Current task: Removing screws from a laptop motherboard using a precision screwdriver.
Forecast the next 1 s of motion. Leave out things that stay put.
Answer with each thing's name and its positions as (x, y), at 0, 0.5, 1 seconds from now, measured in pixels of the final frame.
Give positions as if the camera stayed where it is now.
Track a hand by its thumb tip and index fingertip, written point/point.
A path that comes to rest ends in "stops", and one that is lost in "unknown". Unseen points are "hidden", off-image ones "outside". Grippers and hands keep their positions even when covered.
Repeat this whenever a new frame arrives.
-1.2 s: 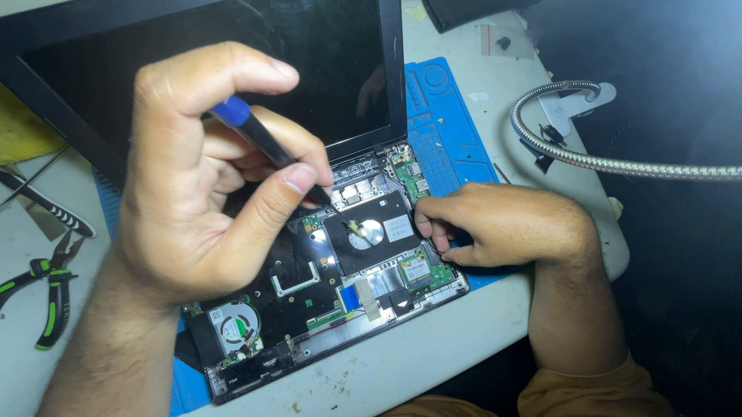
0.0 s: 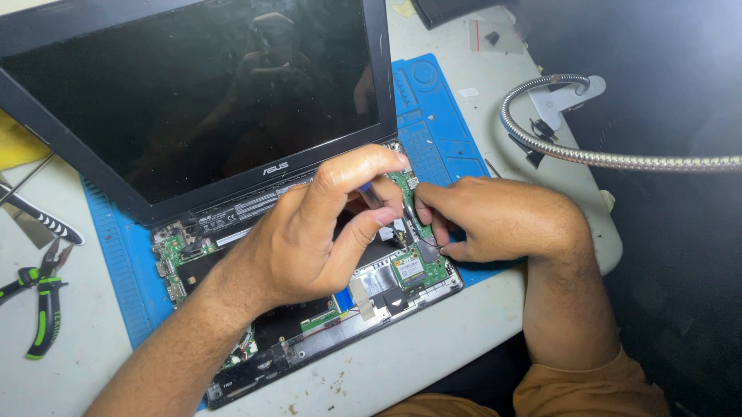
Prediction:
right hand: (449, 248)/(434, 231) (405, 239)/(389, 189) (426, 226)/(398, 187)

